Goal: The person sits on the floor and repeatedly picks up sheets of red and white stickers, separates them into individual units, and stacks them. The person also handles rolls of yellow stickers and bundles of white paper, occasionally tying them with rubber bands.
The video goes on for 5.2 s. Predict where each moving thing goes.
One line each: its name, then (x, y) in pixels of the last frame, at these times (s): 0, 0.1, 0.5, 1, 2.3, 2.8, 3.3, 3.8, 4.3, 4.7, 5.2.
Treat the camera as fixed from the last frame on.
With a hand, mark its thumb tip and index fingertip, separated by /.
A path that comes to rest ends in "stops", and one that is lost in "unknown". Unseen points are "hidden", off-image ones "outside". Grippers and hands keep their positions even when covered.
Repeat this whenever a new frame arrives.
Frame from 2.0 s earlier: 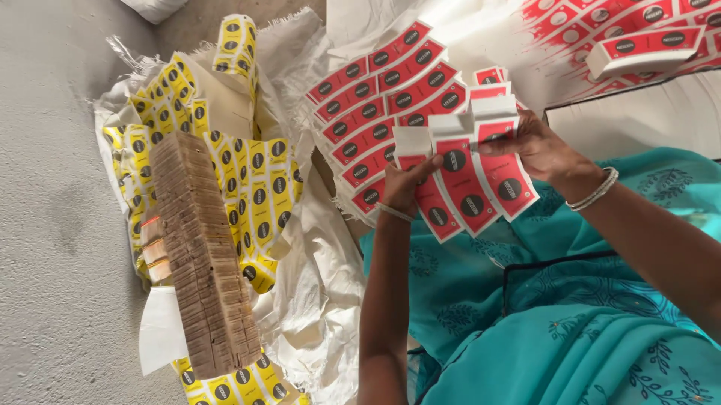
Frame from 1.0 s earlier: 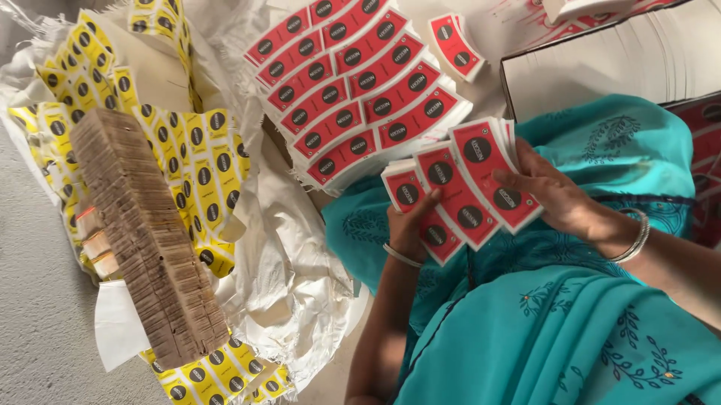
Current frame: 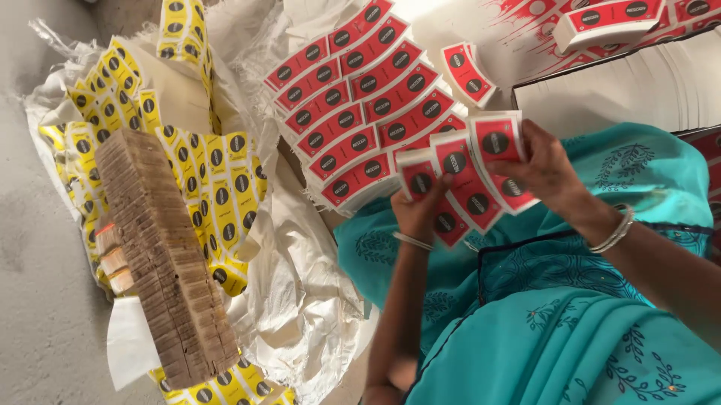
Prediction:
thick bunch of red stickers: (466, 180) (467, 174) (470, 175) (461, 170) (418, 143) (409, 149) (409, 152) (395, 134) (406, 136) (398, 128) (460, 122)
left hand: (451, 180)/(441, 171) (454, 181)/(443, 173) (444, 186)/(437, 164) (449, 168)/(445, 170) (422, 159)/(403, 150) (372, 161)/(373, 137) (389, 156)/(378, 137) (375, 134)/(369, 121) (370, 123)/(369, 116) (345, 114)/(356, 116) (371, 113)/(356, 125)
right hand: (489, 165)/(491, 136) (488, 163)/(495, 136) (501, 147)/(493, 120) (483, 154)/(501, 134) (437, 104)/(452, 65) (410, 114)/(411, 89) (426, 112)/(424, 97) (424, 94)/(419, 83) (415, 101)/(414, 86) (407, 127)/(408, 100) (448, 107)/(445, 80)

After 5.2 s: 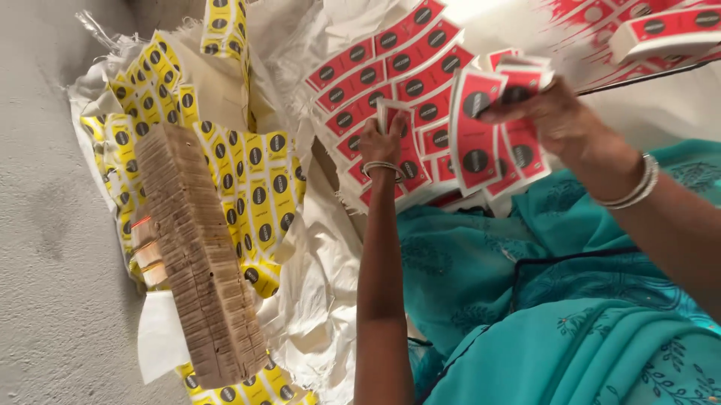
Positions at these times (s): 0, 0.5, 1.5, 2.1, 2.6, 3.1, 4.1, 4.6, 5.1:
thick bunch of red stickers: (498, 126) (478, 140) (495, 171) (459, 172) (404, 205) (346, 248) (359, 219) (407, 140) (406, 133)
thin stack of red stickers: (400, 144) (392, 143) (392, 143) (392, 143) (392, 143) (398, 162) (383, 132) hidden hidden
left hand: (403, 116)/(387, 128) (445, 132)/(463, 124) (450, 134)/(468, 128) (434, 149)/(448, 132) (401, 201)/(400, 181) (337, 243)/(335, 221) (345, 214)/(347, 193) (407, 115)/(392, 78) (373, 134)/(354, 111)
right hand: (487, 110)/(485, 84) (486, 140)/(492, 109) (493, 153)/(498, 124) (445, 154)/(458, 121) (404, 173)/(402, 164) (406, 142)/(372, 150) (399, 105)/(389, 100) (433, 125)/(393, 118) (439, 153)/(400, 99)

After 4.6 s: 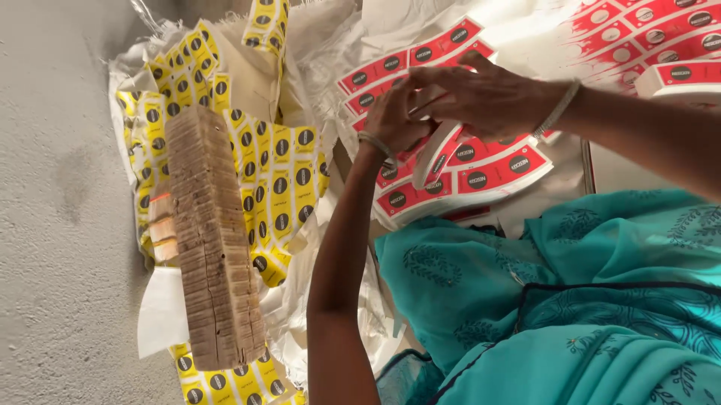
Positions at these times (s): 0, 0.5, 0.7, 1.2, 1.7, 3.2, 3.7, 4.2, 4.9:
thick bunch of red stickers: (435, 144) (431, 140) (432, 134) (455, 119) (452, 132) (453, 130) (461, 125) (468, 143) (468, 151)
small stack of red stickers: (530, 96) (530, 96) (530, 96) (530, 96) (530, 96) (517, 116) (569, 85) (445, 77) (448, 108)
left hand: (436, 120)/(427, 84) (398, 137)/(381, 113) (428, 144)/(399, 108) (440, 156)/(418, 94) (447, 166)/(424, 98) (449, 156)/(423, 114) (456, 153)/(429, 108) (455, 175)/(436, 124) (457, 179)/(439, 132)
right hand: (463, 131)/(427, 119) (461, 162)/(429, 105) (457, 158)/(433, 104) (472, 111)/(484, 63) (459, 140)/(465, 82) (506, 119)/(510, 86) (564, 80)/(564, 56) (474, 61)/(481, 43) (476, 127)/(471, 95)

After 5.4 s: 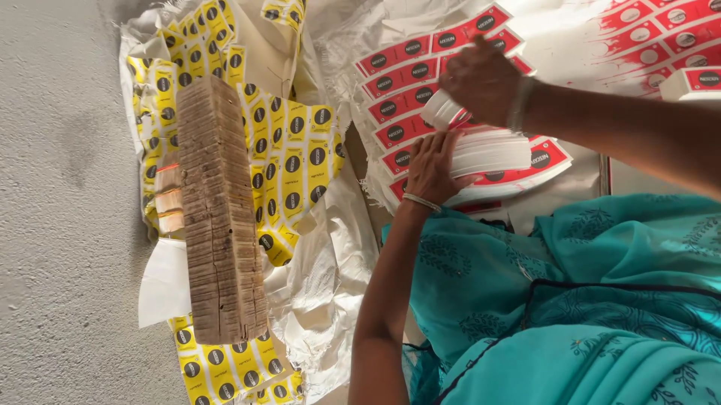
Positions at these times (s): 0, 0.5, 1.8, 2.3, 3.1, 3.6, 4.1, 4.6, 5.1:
thick bunch of red stickers: (489, 153) (488, 156) (488, 135) (479, 142) (460, 143) (458, 139) (452, 127) (451, 137) (465, 114)
small stack of red stickers: (448, 108) (463, 95) hidden hidden hidden hidden hidden hidden hidden
left hand: (475, 179)/(461, 130) (475, 182)/(459, 134) (465, 188)/(461, 99) (460, 192)/(453, 106) (467, 188)/(426, 118) (461, 181)/(429, 94) (451, 180)/(422, 112) (457, 176)/(389, 119) (456, 167)/(394, 121)
right hand: (473, 104)/(458, 83) (483, 109)/(479, 76) (574, 81)/(572, 51) (490, 145)/(502, 89) (480, 190)/(451, 120) (476, 170)/(465, 98) (481, 171)/(450, 99) (473, 183)/(465, 102) (485, 153)/(481, 73)

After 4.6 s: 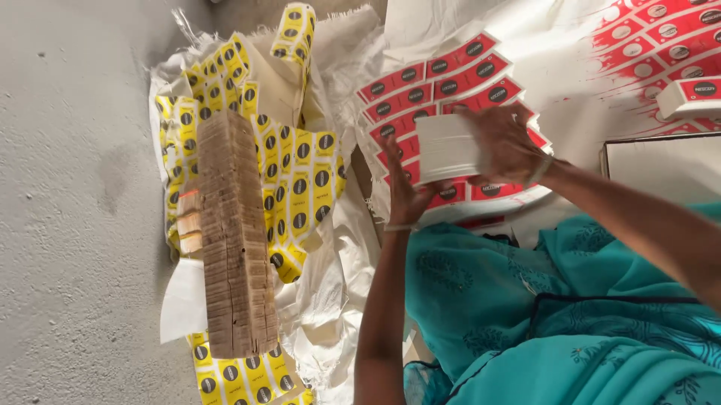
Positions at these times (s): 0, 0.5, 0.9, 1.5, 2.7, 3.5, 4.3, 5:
thick bunch of red stickers: (448, 146) (461, 123) (473, 159) (598, 206) (670, 214) (592, 212) (598, 213) (653, 244)
rubber band: hidden hidden hidden hidden hidden (670, 214) (690, 204) (686, 212)
left hand: (455, 184)/(387, 132) (454, 174)/(392, 134) (483, 195)/(475, 168) (572, 192)/(599, 185) (623, 199)/(667, 200) (554, 200)/(595, 191) (598, 198)/(621, 199) (637, 226)/(650, 237)
right hand: (473, 189)/(460, 112) (484, 160)/(474, 84) (481, 196)/(507, 122) outside outside (681, 206)/(677, 204) outside (711, 243)/(617, 198)

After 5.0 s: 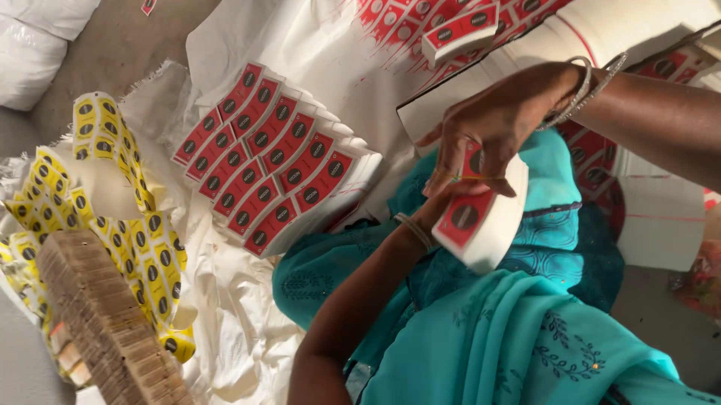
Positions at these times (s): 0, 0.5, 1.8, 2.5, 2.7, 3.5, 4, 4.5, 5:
thick bunch of red stickers: (482, 205) (465, 148) hidden hidden hidden hidden hidden hidden hidden
sheet of red stickers: hidden hidden hidden (328, 161) (325, 163) (325, 168) (319, 161) (339, 162) (312, 176)
rubber band: (480, 178) (466, 153) hidden hidden hidden hidden hidden hidden hidden
left hand: (470, 190)/(490, 188) (475, 139)/(479, 140) (440, 267)/(448, 260) (273, 213)/(264, 211) (302, 210)/(252, 216) (286, 208)/(281, 188) (348, 228)/(344, 211) (342, 103)/(345, 73) (351, 105)/(337, 96)
right hand: (504, 199)/(431, 186) (514, 163)/(514, 115) (518, 113)/(537, 84) (349, 108)/(357, 87) (351, 119)/(354, 93) (329, 135)/(343, 139) (377, 123)/(396, 119) (379, 117)/(383, 98) (361, 169)/(360, 157)

